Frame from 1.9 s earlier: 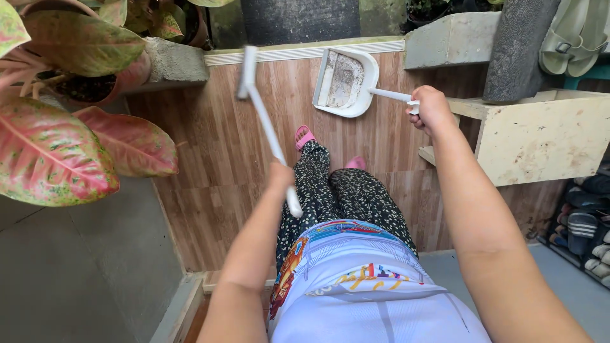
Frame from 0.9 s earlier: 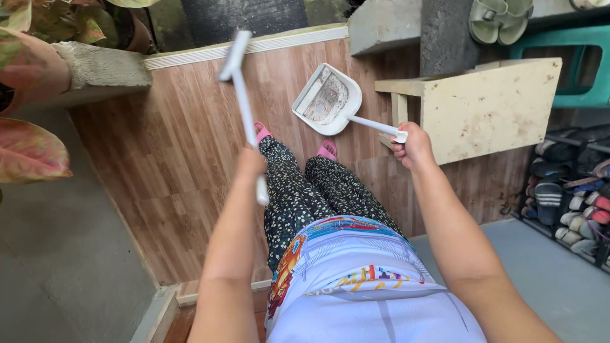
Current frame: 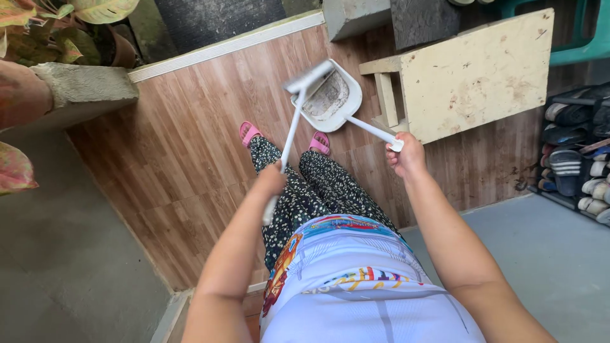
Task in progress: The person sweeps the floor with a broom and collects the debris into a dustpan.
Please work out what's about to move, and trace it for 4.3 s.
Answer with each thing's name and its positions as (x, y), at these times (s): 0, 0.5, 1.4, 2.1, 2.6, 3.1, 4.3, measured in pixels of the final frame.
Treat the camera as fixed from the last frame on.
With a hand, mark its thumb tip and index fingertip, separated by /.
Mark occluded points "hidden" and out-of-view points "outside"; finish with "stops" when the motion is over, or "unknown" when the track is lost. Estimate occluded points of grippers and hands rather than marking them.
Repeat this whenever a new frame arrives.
white long-handled broom: (294, 126) (283, 76) (234, 179) (179, 243) (280, 238) (192, 189) (299, 138)
white long-handled dustpan: (330, 98) (336, 105) (309, 142) (289, 215) (307, 217) (324, 211) (325, 228)
left hand: (282, 173)/(280, 160) (279, 115)/(277, 112) (236, 232)/(230, 216) (199, 262)/(201, 259) (275, 276)/(275, 264) (216, 211)/(218, 210) (283, 169)/(281, 165)
right hand: (400, 136)/(396, 137) (413, 147)/(410, 149) (380, 169)/(377, 172) (358, 238)/(357, 237) (362, 240)/(359, 239) (372, 254)/(369, 258) (340, 315)/(338, 314)

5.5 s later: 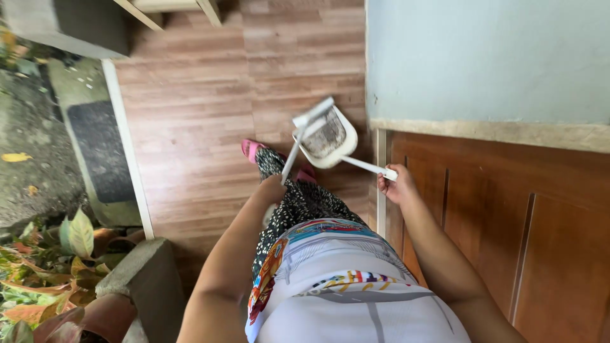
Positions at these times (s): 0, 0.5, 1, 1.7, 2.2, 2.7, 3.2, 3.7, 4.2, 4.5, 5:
white long-handled broom: (294, 152) (230, 148) (140, 175) (122, 143) (49, 195) outside outside (39, 202) (35, 157) (41, 190) (28, 154)
white long-handled dustpan: (327, 138) (300, 137) (182, 119) (154, 93) (25, 113) outside outside outside outside outside outside
left hand: (282, 187)/(282, 183) (238, 201)/(232, 192) (153, 212)/(156, 212) (137, 176)/(145, 173) (87, 206)/(94, 204) (15, 213)/(18, 211) outside (54, 190)/(58, 189) (40, 144)/(49, 146) (50, 172)/(55, 175) (40, 153)/(50, 157)
right hand: (391, 166)/(387, 169) (322, 141)/(321, 148) (242, 107)/(243, 115) (220, 88)/(226, 95) (78, 58)/(88, 63) outside outside outside outside outside outside

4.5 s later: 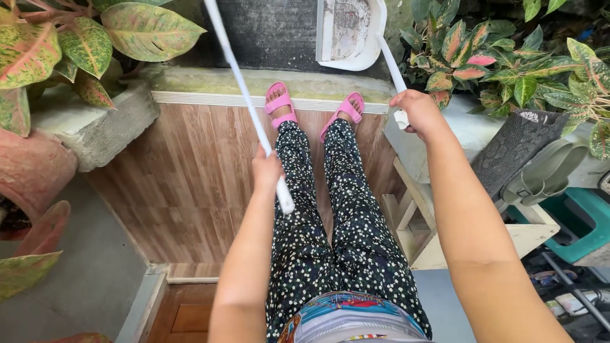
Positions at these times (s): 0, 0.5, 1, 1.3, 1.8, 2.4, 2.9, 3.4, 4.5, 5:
white long-handled broom: (246, 95) (303, 99) (228, 74) (308, 95) (257, 101) (290, 109) (330, 109) (276, 98) (346, 111) (253, 91)
white long-handled dustpan: (354, 32) (354, 30) (350, 33) (352, 34) (357, 47) (363, 50) (362, 53) (368, 53) (379, 52) (355, 32)
left hand: (275, 151)/(270, 143) (303, 168)/(295, 149) (244, 101)/(239, 92) (329, 163)/(317, 150) (282, 156)/(270, 143) (297, 170)/(290, 154) (350, 173)/(337, 158) (299, 145)/(289, 132) (355, 172)/(348, 156) (281, 144)/(278, 137)
right hand: (398, 98)/(392, 104) (398, 99)/(393, 103) (403, 92)/(397, 96) (400, 94)/(395, 98) (421, 106)/(414, 105) (410, 99)/(404, 97) (410, 97)/(405, 96) (412, 101)/(407, 100) (427, 97)/(421, 96) (454, 101)/(450, 100)

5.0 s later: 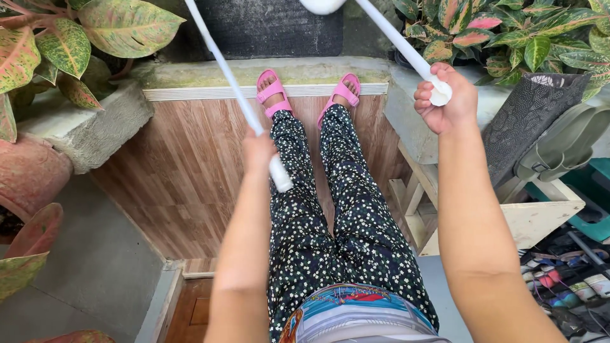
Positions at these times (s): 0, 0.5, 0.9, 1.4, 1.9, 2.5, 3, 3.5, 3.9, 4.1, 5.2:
white long-handled broom: (232, 81) (371, 78) (274, 44) (188, 66) (281, 100) (284, 86) (252, 120) (267, 125) (317, 209) (340, 259) (444, 300)
white long-handled dustpan: (326, 5) (455, 17) (457, 26) (335, 9) (314, 28) (317, 27) (359, 27) (374, 154) (345, 267) (345, 290) (383, 319)
left hand: (266, 134)/(262, 128) (372, 137)/(368, 123) (265, 80)/(267, 69) (216, 112)/(212, 103) (289, 165)/(278, 150) (300, 143)/(285, 121) (255, 204)/(249, 177) (238, 171)/(239, 167) (276, 226)/(270, 215) (309, 266)/(303, 256) (424, 301)/(424, 296)
right hand: (442, 71)/(438, 70) (487, 59)/(482, 58) (492, 67)/(486, 68) (441, 74)/(436, 72) (384, 71)/(381, 72) (404, 72)/(402, 72) (427, 137)/(421, 137) (390, 278)/(386, 275) (319, 331)/(317, 329) (300, 337)/(299, 336) outside

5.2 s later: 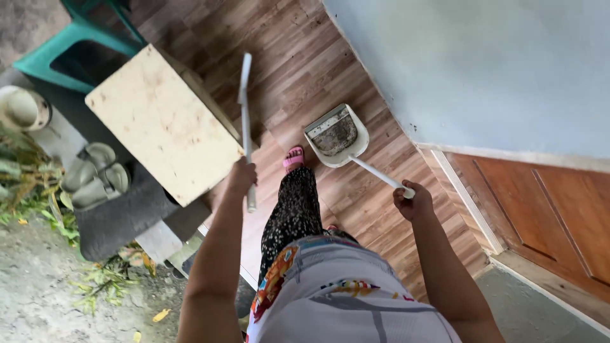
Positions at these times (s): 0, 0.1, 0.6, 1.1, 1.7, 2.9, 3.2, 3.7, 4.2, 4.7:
white long-handled broom: (246, 129) (228, 105) (289, 106) (282, 136) (359, 192) (289, 73) (340, 104) (348, 134) (399, 195) (385, 153)
white long-handled dustpan: (338, 137) (336, 126) (343, 114) (358, 128) (388, 173) (374, 110) (385, 121) (414, 146) (443, 181) (452, 194)
left hand: (255, 163)/(253, 162) (237, 144)/(236, 145) (289, 149)/(282, 138) (271, 177)/(266, 167) (349, 223)/(348, 213) (303, 104)/(293, 101) (339, 148)/(331, 134) (335, 184)/(332, 177) (392, 230)/(385, 217) (381, 186)/(374, 179)
right hand: (408, 183)/(405, 183) (407, 175)/(406, 175) (409, 168)/(407, 166) (422, 188)/(421, 187) (446, 211)/(443, 211) (460, 172)/(457, 168) (468, 181)/(464, 179) (485, 212)/(484, 209) (501, 235)/(499, 233) (518, 253)/(518, 251)

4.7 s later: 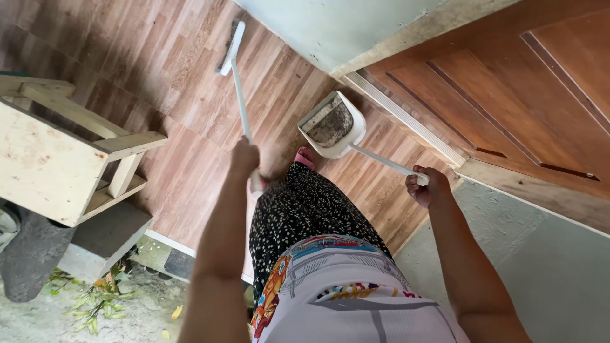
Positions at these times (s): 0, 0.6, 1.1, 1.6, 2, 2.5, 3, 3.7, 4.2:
white long-handled broom: (241, 105) (295, 200) (223, 280) (294, 183) (373, 208) (340, 173) (372, 223) (239, 304) (186, 282)
white long-handled dustpan: (334, 127) (336, 157) (341, 186) (377, 181) (400, 182) (409, 176) (403, 183) (267, 214) (229, 205)
left hand: (249, 144)/(243, 139) (292, 245)/(286, 229) (244, 291)/(245, 289) (322, 205)/(312, 202) (370, 248)/(364, 233) (352, 204)/(341, 195) (378, 263)/(370, 252) (273, 319)/(264, 313) (218, 283)/(216, 282)
right hand: (419, 171)/(417, 170) (416, 170)/(413, 169) (419, 207)/(416, 209) (471, 209)/(469, 209) (484, 202)/(482, 202) (501, 210)/(500, 209) (483, 198)/(481, 198) (346, 191)/(345, 193) (305, 186)/(303, 188)

